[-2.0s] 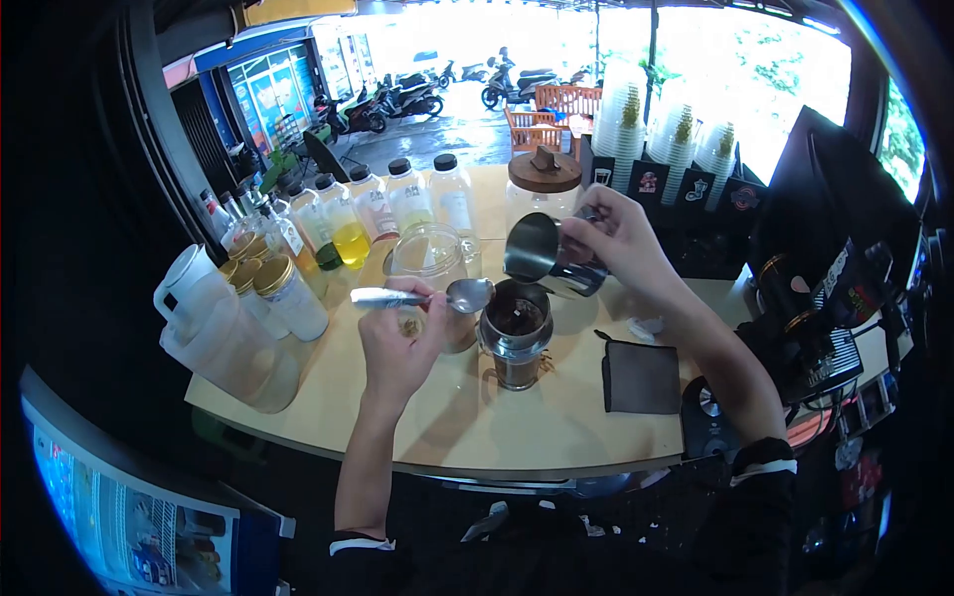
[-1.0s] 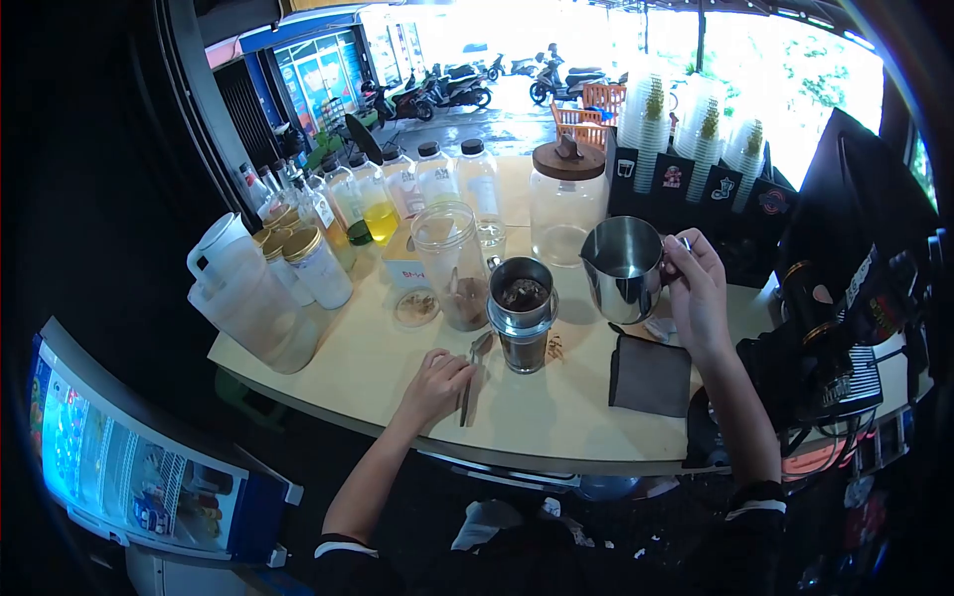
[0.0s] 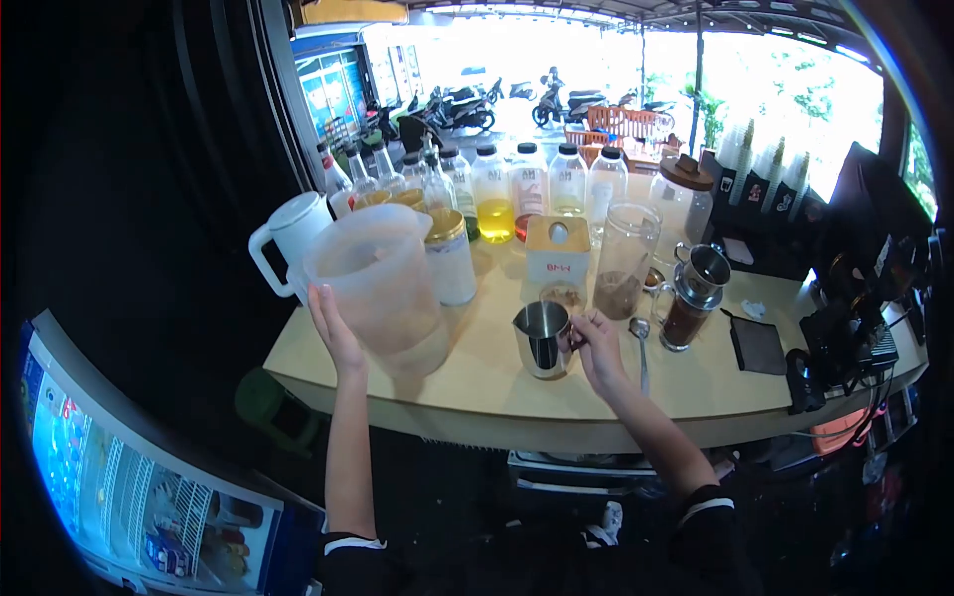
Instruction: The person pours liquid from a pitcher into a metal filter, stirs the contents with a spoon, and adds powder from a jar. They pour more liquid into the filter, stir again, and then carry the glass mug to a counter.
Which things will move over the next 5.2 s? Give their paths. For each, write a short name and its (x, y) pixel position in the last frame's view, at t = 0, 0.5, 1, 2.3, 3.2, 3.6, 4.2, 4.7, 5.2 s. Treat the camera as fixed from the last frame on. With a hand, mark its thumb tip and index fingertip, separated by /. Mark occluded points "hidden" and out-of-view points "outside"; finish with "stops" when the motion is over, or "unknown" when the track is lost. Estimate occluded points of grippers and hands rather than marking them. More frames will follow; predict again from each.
small stainless steel pitcher: (543, 338) (542, 342) (585, 340) (599, 337) stops
large translucent plastic jug: (380, 291) (384, 285) (446, 275) (504, 292) stops
left hand: (318, 284)/(317, 271) (309, 232)/(326, 222) (433, 201)/(423, 183) (545, 253)/(529, 214) (554, 257)/(529, 215) stops
right hand: (575, 311)/(580, 324) (573, 325)/(579, 336) (614, 325)/(620, 333) stops

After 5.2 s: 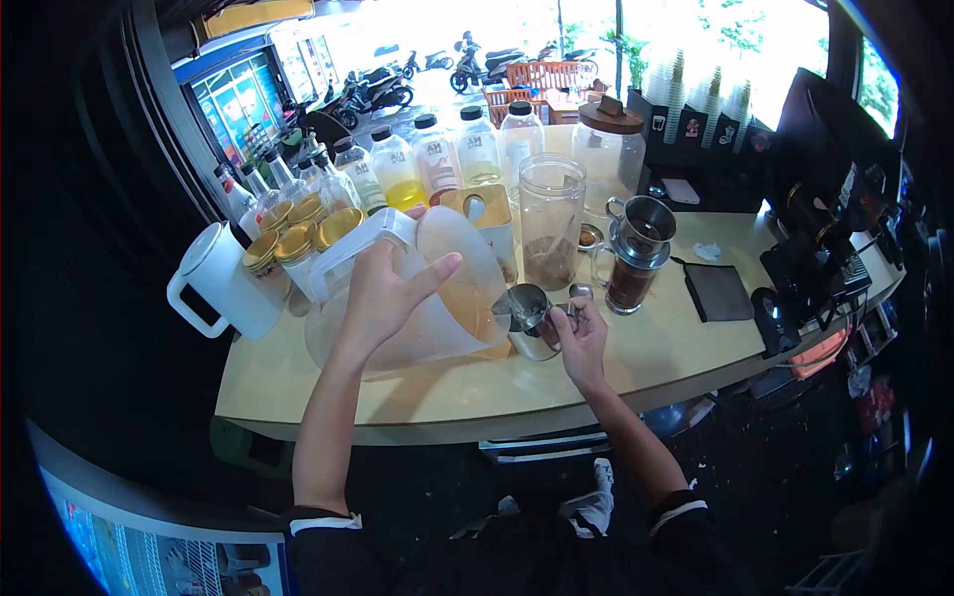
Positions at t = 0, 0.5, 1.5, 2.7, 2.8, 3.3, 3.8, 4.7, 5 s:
small stainless steel pitcher: (531, 322) (532, 322) (531, 322) (530, 322) (530, 322) (530, 322) (521, 326) (428, 305) (424, 312)
large translucent plastic jug: (408, 292) (409, 292) (409, 292) (408, 292) (409, 291) (409, 292) (400, 291) (306, 302) (316, 301)
left hand: (451, 258)/(426, 208) (453, 258)/(427, 207) (453, 258)/(427, 208) (454, 259)/(426, 208) (453, 259)/(426, 208) (445, 255)/(423, 210) (393, 252)/(393, 209) (225, 280)/(235, 256) (222, 294)/(234, 271)
right hand: (554, 307)/(559, 307) (554, 307)/(558, 307) (553, 308)/(557, 305) (552, 308)/(558, 305) (552, 307)/(559, 304) (552, 305)/(562, 309) (549, 310)/(561, 320) (468, 273)/(477, 284) (468, 278)/(476, 287)

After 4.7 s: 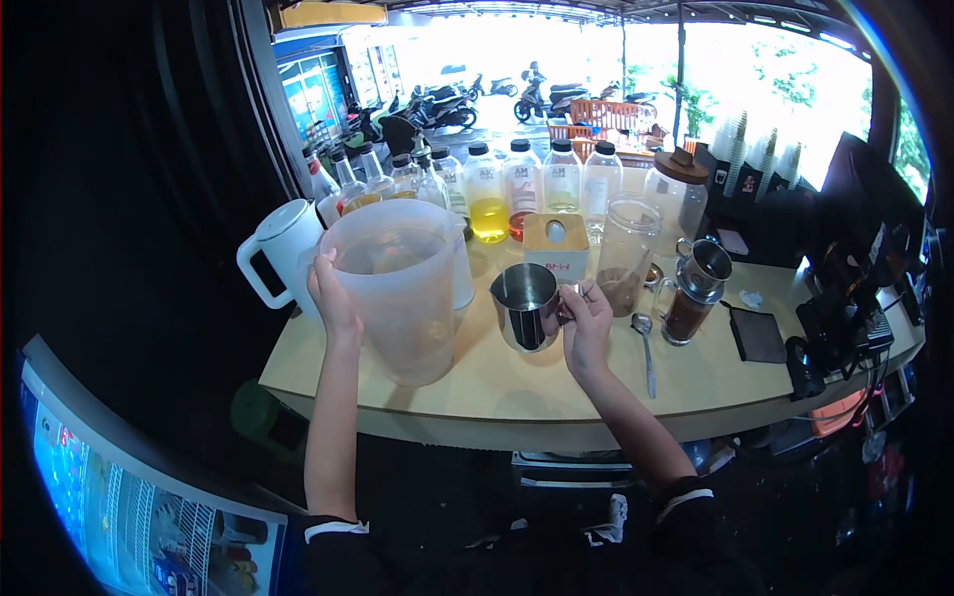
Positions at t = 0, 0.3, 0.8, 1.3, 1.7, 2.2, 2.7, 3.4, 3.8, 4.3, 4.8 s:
small stainless steel pitcher: (526, 305) (525, 310) (706, 296) (785, 264) (761, 241) (749, 229) (751, 227) (741, 226) (741, 224) (755, 229) (758, 226)
left hand: (328, 248)/(337, 229) (322, 260)/(331, 244) (610, 301)/(580, 261) (725, 286)/(697, 230) (713, 296)/(683, 235) unknown
right hand: (566, 283)/(571, 294) (569, 286)/(575, 295) (744, 277)/(750, 283) (803, 246)/(809, 254) (770, 225)/(780, 229) (753, 211)/(761, 211) (755, 209)/(763, 210) (745, 207)/(755, 208) (743, 208)/(753, 207) (759, 213)/(772, 217) (763, 211)/(774, 212)

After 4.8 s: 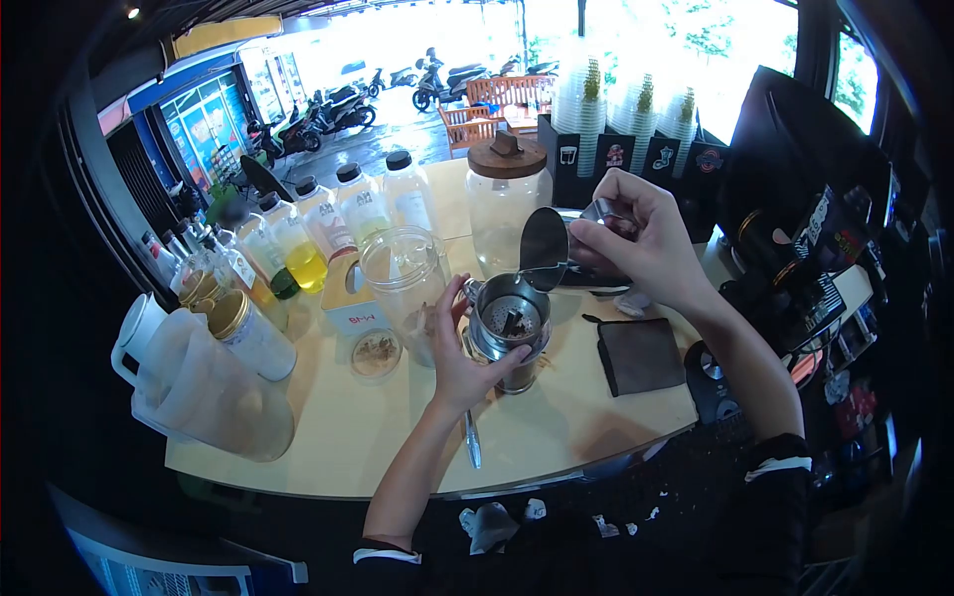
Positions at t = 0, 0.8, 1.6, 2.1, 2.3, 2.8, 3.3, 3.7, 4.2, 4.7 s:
small stainless steel pitcher: (569, 253) (574, 238) (575, 258) (603, 271) (586, 288) (563, 304) stops
metal spoon: (471, 432) (471, 432) (471, 432) (471, 432) (471, 413) (456, 415) (513, 356) (574, 296) (521, 333) (555, 316)
left hand: (525, 345)/(457, 273) (525, 345)/(458, 274) (526, 349)/(455, 272) (442, 361)/(416, 332) (460, 390)/(452, 386) (459, 401)/(455, 407) (506, 325)/(497, 334) (520, 312)/(495, 277) (527, 350)/(495, 267) (530, 344)/(502, 267)
right hand: (573, 228)/(601, 221) (576, 210)/(608, 206) (581, 233)/(611, 228) (620, 235)/(633, 244) (605, 259)/(616, 268) (591, 287)/(601, 297) (560, 405)/(546, 363) (590, 358)/(586, 337) (544, 364)/(534, 342) (576, 331)/(565, 320)

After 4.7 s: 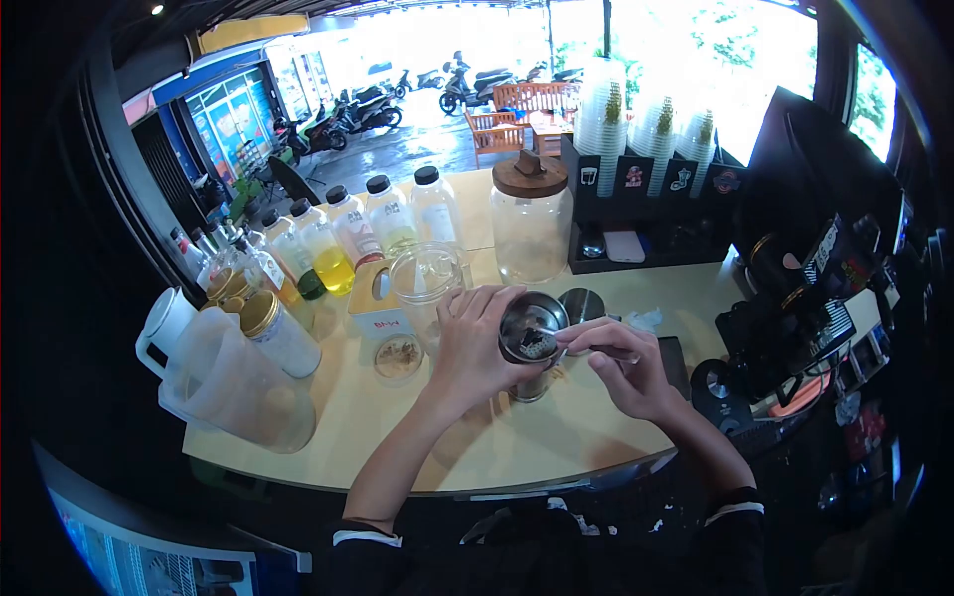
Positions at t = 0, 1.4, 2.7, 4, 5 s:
metal spoon: (563, 338) (601, 320) (598, 302) (597, 296) (650, 284)
metal coffee drip filter: (532, 328) hidden (528, 303) (532, 319) (529, 315)
right hand: (583, 351)/(574, 341) (607, 316)/(589, 315) (606, 281)/(588, 283) (590, 287)/(581, 298) (687, 253)/(672, 249)

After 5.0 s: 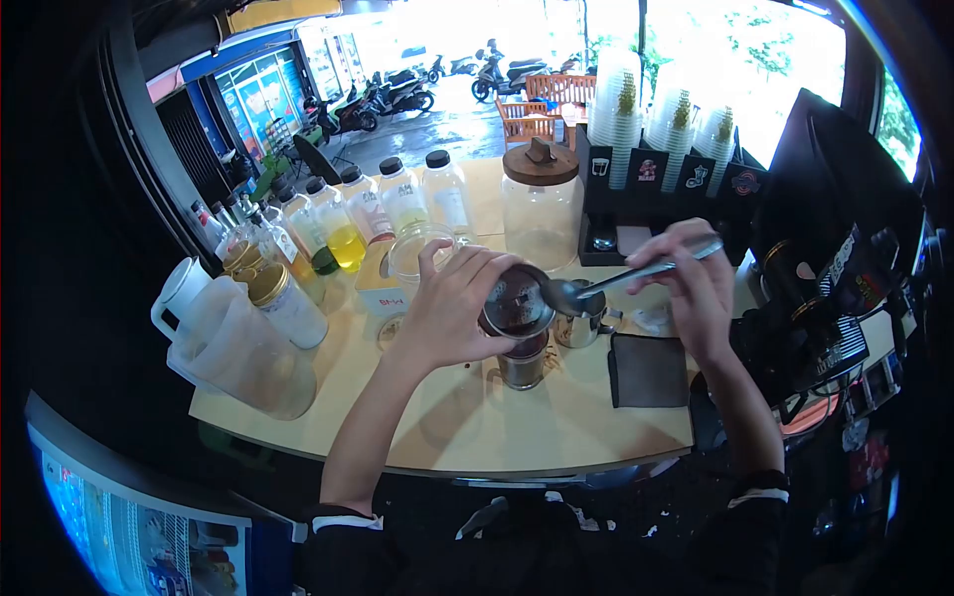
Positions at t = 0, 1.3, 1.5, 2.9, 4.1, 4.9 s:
small stainless steel pitcher: (577, 317) (577, 317) (583, 310) (578, 261) (570, 259) (577, 256)
metal spoon: (629, 274) (579, 376) stops
left hand: (516, 335)/(518, 257) (518, 332)/(507, 258) (519, 332)/(505, 262) (534, 341)/(513, 267) (540, 345)/(511, 266) (535, 343)/(496, 257)
right hand: (678, 246)/(663, 241) (609, 340)/(608, 322) (613, 312)/(615, 305) (591, 232)/(609, 232) (572, 227)/(599, 224) (577, 230)/(601, 220)

